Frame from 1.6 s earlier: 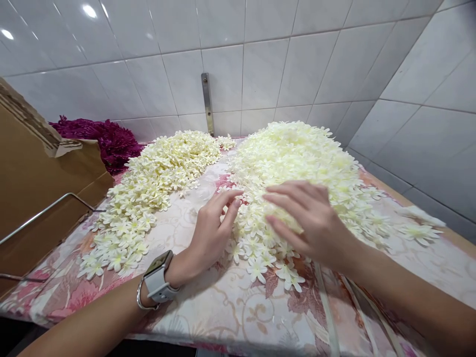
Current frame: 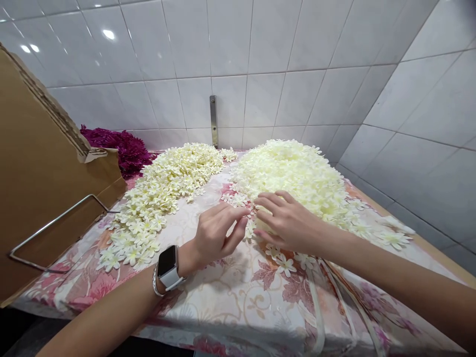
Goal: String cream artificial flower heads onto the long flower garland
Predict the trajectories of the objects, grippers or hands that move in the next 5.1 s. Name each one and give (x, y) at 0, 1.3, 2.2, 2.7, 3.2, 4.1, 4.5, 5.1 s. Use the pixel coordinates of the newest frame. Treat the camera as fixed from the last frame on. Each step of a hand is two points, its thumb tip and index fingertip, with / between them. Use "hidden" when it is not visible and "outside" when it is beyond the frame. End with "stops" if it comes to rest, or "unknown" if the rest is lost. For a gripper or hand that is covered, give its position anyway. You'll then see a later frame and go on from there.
small cream artificial flower head: hidden hidden (181, 215) (242, 229) (245, 231) (249, 211) (244, 225) (249, 217)
left hand: (243, 219)/(253, 218) (135, 193)/(135, 191) (182, 216)/(177, 213) (249, 239)/(249, 228) (206, 210)/(205, 212) (254, 220)/(256, 208) (248, 228)/(250, 223) (260, 217)/(267, 220)
right hand: (253, 233)/(254, 221) (254, 214)/(248, 218) (254, 223)/(250, 229) (249, 227)/(246, 235) (254, 226)/(250, 234) (263, 203)/(255, 217) (267, 199)/(262, 214) (254, 221)/(247, 227)

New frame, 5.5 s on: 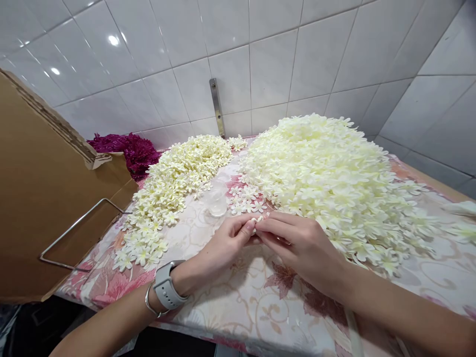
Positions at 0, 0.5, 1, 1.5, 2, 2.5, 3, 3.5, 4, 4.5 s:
small cream artificial flower head: (258, 218) (255, 217) (256, 223) (250, 220) (252, 223) (253, 227) (254, 222) (255, 217) (248, 214) (237, 209)
left hand: (268, 223)/(280, 228) (259, 216)/(272, 222) (267, 231)/(276, 230) (262, 219)/(263, 232) (249, 214)/(249, 222) (257, 219)/(267, 221) (243, 205)/(232, 229) (262, 229)/(262, 215) (240, 217)/(246, 205) (244, 216)/(245, 199)
right hand: (261, 229)/(255, 242) (266, 226)/(260, 237) (266, 226)/(265, 239) (278, 208)/(273, 216) (278, 208)/(271, 215) (277, 206)/(273, 212) (274, 208)/(269, 212) (231, 185)/(215, 192) (205, 190)/(204, 192) (247, 214)/(241, 216)

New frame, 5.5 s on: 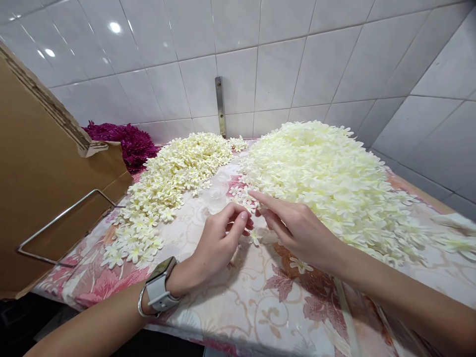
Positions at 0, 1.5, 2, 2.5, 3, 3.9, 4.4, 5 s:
left hand: (247, 214)/(253, 220) (259, 216)/(262, 224) (257, 219)/(261, 221) (245, 208)/(249, 213) (253, 214)/(259, 225) (257, 218)/(255, 222) (259, 220)/(258, 223) (259, 219)/(261, 229)
right hand: (265, 211)/(250, 211) (265, 213)/(250, 211) (261, 219)/(248, 217) (260, 215)/(266, 227) (262, 210)/(256, 216) (260, 210)/(258, 218) (259, 210)/(268, 226) (259, 215)/(271, 233)

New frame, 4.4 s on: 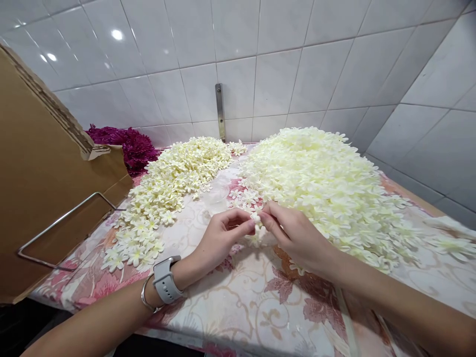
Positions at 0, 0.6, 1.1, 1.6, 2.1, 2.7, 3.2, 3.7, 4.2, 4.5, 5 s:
small cream artificial flower head: (256, 218) (258, 222) (256, 216) (254, 215) (252, 213) (255, 218) (254, 217) (242, 211) (257, 210) (252, 215) (255, 215)
left hand: (259, 222)/(258, 225) (260, 221)/(262, 231) (264, 228)/(266, 228) (260, 220)/(265, 230) (257, 219)/(264, 232) (254, 221)/(251, 238) (248, 220)/(241, 238) (255, 221)/(243, 241) (257, 219)/(254, 230) (258, 221)/(258, 231) (248, 224)/(247, 232)
right hand: (260, 213)/(269, 228) (259, 218)/(271, 236) (265, 219)/(263, 230) (263, 217)/(260, 226) (261, 220)/(258, 220) (256, 218)/(258, 224) (280, 192)/(276, 193) (263, 217)/(254, 218) (262, 213)/(265, 218) (258, 222)/(260, 229) (262, 208)/(267, 214)

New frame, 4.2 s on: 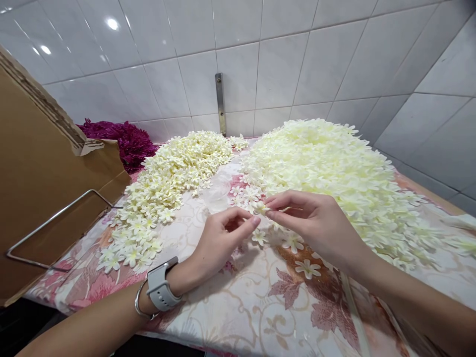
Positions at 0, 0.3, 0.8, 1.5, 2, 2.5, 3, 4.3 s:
small cream artificial flower head: (260, 208) (255, 213) (258, 214) (251, 213) (252, 212) (253, 214) (254, 216) (262, 219)
left hand: (260, 219)/(256, 230) (261, 221)/(261, 231) (250, 223)/(249, 232) (249, 223)/(248, 230) (250, 221)/(248, 229) (253, 223)/(250, 229) (265, 224)/(252, 221) (267, 225)/(270, 226)
right hand: (266, 212)/(269, 217) (262, 221)/(263, 229) (266, 206)/(270, 213) (272, 199)/(271, 207) (271, 202)/(289, 218) (269, 213)/(287, 217) (265, 223)/(269, 231) (266, 218)/(273, 228)

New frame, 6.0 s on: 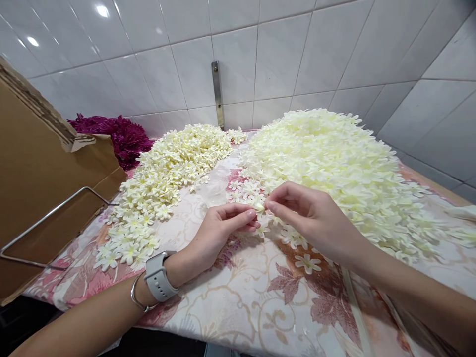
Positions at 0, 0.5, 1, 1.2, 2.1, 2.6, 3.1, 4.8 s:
left hand: (260, 212)/(261, 216) (260, 209)/(261, 225) (260, 217)/(260, 220) (264, 219)/(264, 224) (259, 214)/(256, 224) (255, 211)/(251, 220) (254, 210)/(250, 217) unknown
right hand: (266, 205)/(268, 212) (260, 215)/(269, 227) (263, 213)/(267, 225) (264, 215)/(268, 224) (262, 212)/(265, 217) (273, 203)/(270, 214) (263, 206)/(288, 205) (276, 200)/(274, 208)

